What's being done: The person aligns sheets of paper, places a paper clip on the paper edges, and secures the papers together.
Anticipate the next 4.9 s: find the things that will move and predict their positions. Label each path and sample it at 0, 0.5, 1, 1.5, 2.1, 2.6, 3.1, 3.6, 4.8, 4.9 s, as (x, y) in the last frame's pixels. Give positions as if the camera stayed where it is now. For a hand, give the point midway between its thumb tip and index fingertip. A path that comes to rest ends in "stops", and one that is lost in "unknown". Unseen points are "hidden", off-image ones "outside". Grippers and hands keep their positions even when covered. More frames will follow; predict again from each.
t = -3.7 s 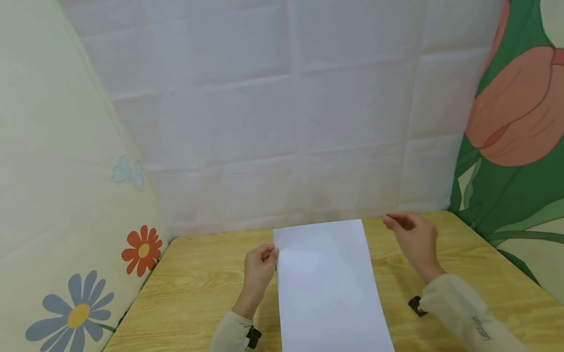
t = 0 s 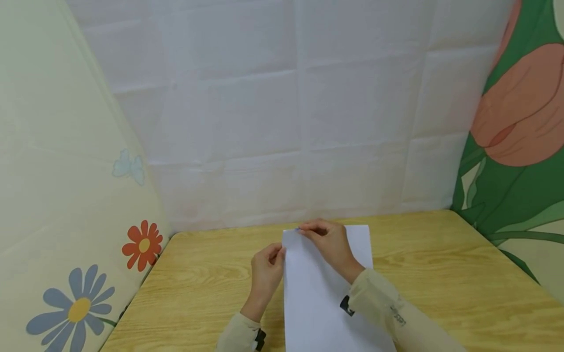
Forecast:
blue paper clip: (298, 229) (297, 228) (294, 231) (293, 231) (292, 234) (291, 230) (291, 232) (293, 233) (283, 230) (282, 229)
right hand: (302, 231) (301, 230) (297, 230) (296, 229) (295, 231) (292, 231) (291, 233) (292, 236) (362, 216) (369, 230)

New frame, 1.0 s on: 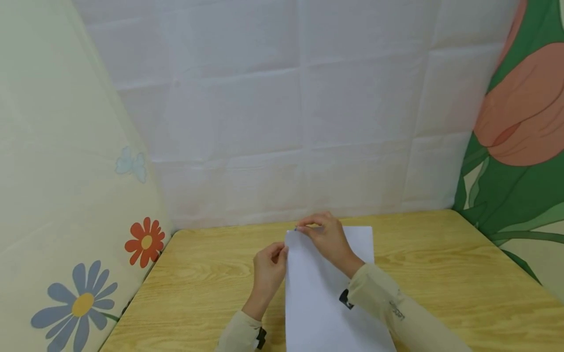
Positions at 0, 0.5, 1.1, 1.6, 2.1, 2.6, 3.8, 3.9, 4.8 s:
stack of white paper: (335, 292) (336, 293) (336, 294) (338, 293) (338, 293) (340, 293) (332, 287) (332, 285) (325, 281)
blue paper clip: (296, 229) (294, 230) (293, 232) (293, 229) (293, 230) (295, 231) (285, 228) (284, 227) (272, 223)
left hand: (291, 250) (292, 251) (293, 251) (293, 250) (294, 250) (295, 250) (286, 246) (285, 245) (274, 242)
right hand: (299, 228) (298, 228) (297, 229) (294, 229) (293, 231) (294, 234) (364, 215) (370, 229) (366, 282)

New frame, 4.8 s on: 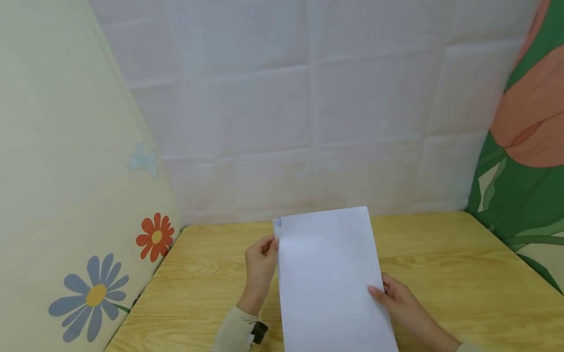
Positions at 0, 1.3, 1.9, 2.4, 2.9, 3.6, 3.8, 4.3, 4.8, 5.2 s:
blue paper clip: (279, 222) (285, 206) (285, 208) (286, 212) (287, 222) (294, 230) (294, 231) (289, 239) (289, 234) (289, 230)
left hand: (280, 240) (289, 258) (294, 264) (295, 270) (298, 280) (301, 287) (301, 287) (300, 289) (299, 283) (298, 278)
right hand: (373, 284) (368, 263) (360, 259) (356, 267) (353, 276) (353, 284) (353, 285) (355, 290) (353, 281) (352, 276)

